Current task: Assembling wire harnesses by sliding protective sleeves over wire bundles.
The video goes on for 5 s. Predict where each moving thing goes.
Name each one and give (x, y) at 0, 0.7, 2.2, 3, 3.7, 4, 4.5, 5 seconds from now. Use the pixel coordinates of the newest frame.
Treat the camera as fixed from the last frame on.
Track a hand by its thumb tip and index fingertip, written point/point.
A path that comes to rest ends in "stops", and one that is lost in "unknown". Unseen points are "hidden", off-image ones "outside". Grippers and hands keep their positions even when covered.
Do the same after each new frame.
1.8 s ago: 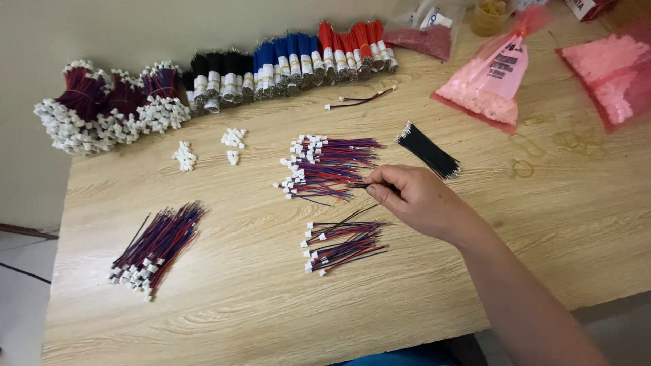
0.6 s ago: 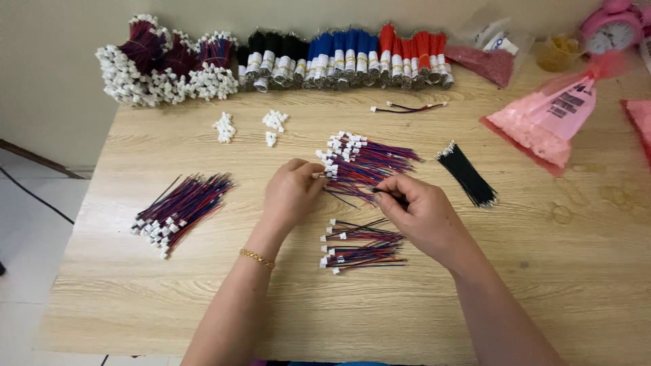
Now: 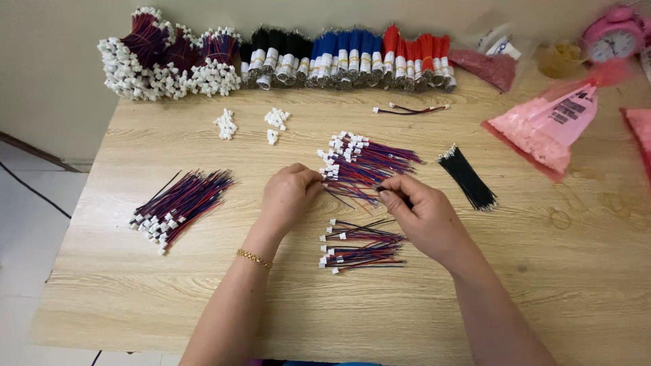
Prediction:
small bunch of black wires: (397, 193) (396, 198) (392, 196) (386, 195) (383, 198) (377, 204) (395, 178) (386, 197)
red-blue wires with white connector: (346, 184) (350, 186) (363, 191) (363, 193) (366, 194) (364, 198) hidden hidden
left hand: (320, 187)/(319, 181) (322, 188)/(322, 179) (356, 192)/(360, 190) (348, 194)/(354, 187) (353, 198)/(358, 190) (354, 207)/(359, 200) (318, 196)/(317, 188) (320, 189)/(317, 185)
right hand: (386, 195)/(379, 192) (386, 201)/(376, 200) (375, 196)/(376, 194) (373, 194)/(375, 192) (369, 199)/(373, 197) (364, 207)/(368, 202) (392, 184)/(388, 184) (372, 196)/(366, 192)

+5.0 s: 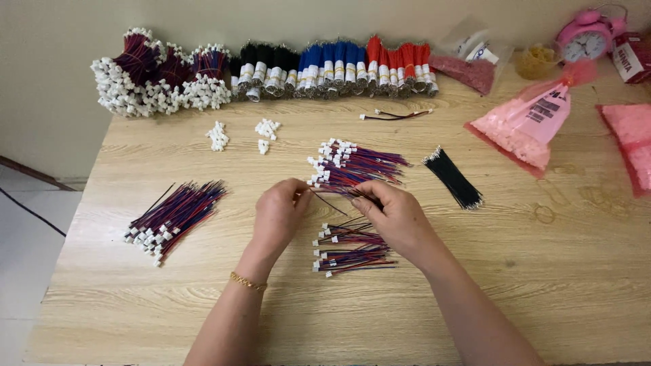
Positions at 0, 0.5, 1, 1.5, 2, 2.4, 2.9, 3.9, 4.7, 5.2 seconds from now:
red-blue wires with white connector: (334, 190) (346, 192) (348, 198) (347, 195) (348, 195) (350, 196) (350, 196) (352, 200) hidden hidden
red-blue wires with white connector: hidden hidden hidden hidden hidden hidden hidden (327, 187) (329, 187) (296, 180)
left hand: (310, 194)/(307, 190) (337, 195)/(339, 189) (340, 201)/(343, 200) (338, 198)/(341, 195) (332, 199)/(338, 188) (336, 197)/(342, 194) (331, 198)/(330, 189) (338, 208)/(335, 202) (303, 188)/(304, 182) (267, 172)/(269, 166)
right hand: (358, 197)/(353, 194) (355, 196)/(352, 197) (354, 200)/(350, 200) (353, 196)/(351, 194) (352, 198)/(351, 197) (351, 196)/(351, 197) (353, 198)/(352, 200) (350, 205)/(353, 208) (366, 190)/(366, 194) (360, 196)/(353, 198)

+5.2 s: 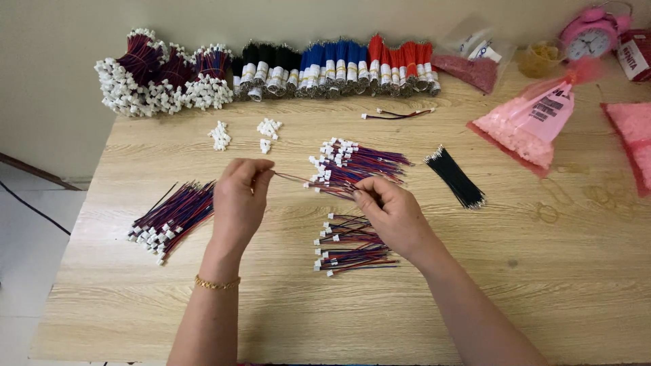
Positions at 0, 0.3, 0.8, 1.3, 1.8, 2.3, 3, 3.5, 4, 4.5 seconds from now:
small bunch of black wires: (373, 195) (371, 198) (370, 201) (371, 198) (370, 198) (369, 197) (386, 179) (377, 195) (375, 199) (366, 198)
red-blue wires with white connector: (297, 179) (330, 185) (347, 194) (349, 194) (350, 195) (351, 196) (356, 217) (357, 217) (357, 217) hidden
left hand: (269, 171)/(271, 165) (313, 187)/(313, 178) (338, 197)/(341, 197) (331, 194)/(341, 191) (333, 196)/(341, 191) (336, 198)/(342, 194) (331, 220)/(334, 215) (317, 185)/(314, 180) (313, 184)/(310, 182) (316, 192)/(319, 183)
right hand: (362, 195)/(354, 197) (355, 200)/(350, 202) (352, 201)/(352, 200) (355, 200)/(358, 202) (355, 201)/(358, 205) (358, 199)/(360, 205) (378, 180)/(374, 197) (365, 198)/(361, 197) (363, 200)/(358, 200) (354, 198)/(350, 198)

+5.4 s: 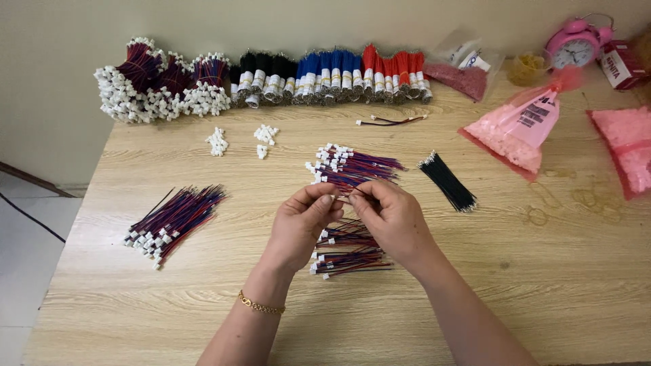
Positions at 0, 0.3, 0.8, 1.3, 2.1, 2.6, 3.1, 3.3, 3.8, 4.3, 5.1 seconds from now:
red-blue wires with white connector: hidden hidden hidden (328, 192) (337, 193) (337, 193) (340, 194) (340, 196) (344, 200) stops
left hand: (328, 197)/(332, 188) (325, 199)/(326, 187) (329, 201)/(328, 190) (337, 207)/(337, 198) (319, 200)/(319, 196) (311, 187)/(314, 183) (322, 192)/(331, 189) (322, 194)/(333, 193) (327, 196)/(334, 192) (331, 197)/(338, 194) (336, 203)/(343, 200)

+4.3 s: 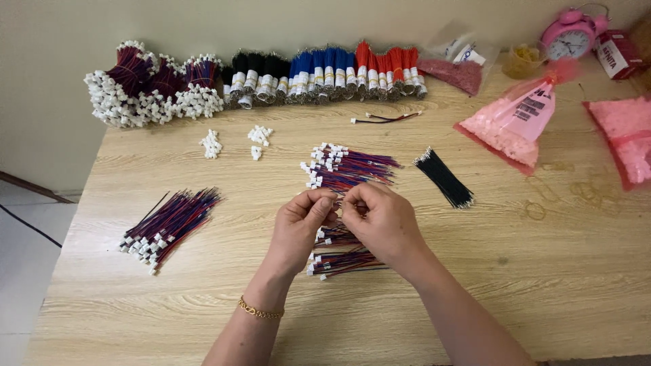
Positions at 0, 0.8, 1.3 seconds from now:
red-blue wires with white connector: (340, 202) (341, 206) (353, 229)
left hand: (326, 198)/(334, 195) (332, 204)/(339, 201) (339, 235)/(338, 227)
right hand: (344, 206)/(347, 208) (342, 209)/(346, 212) (434, 170)/(446, 163)

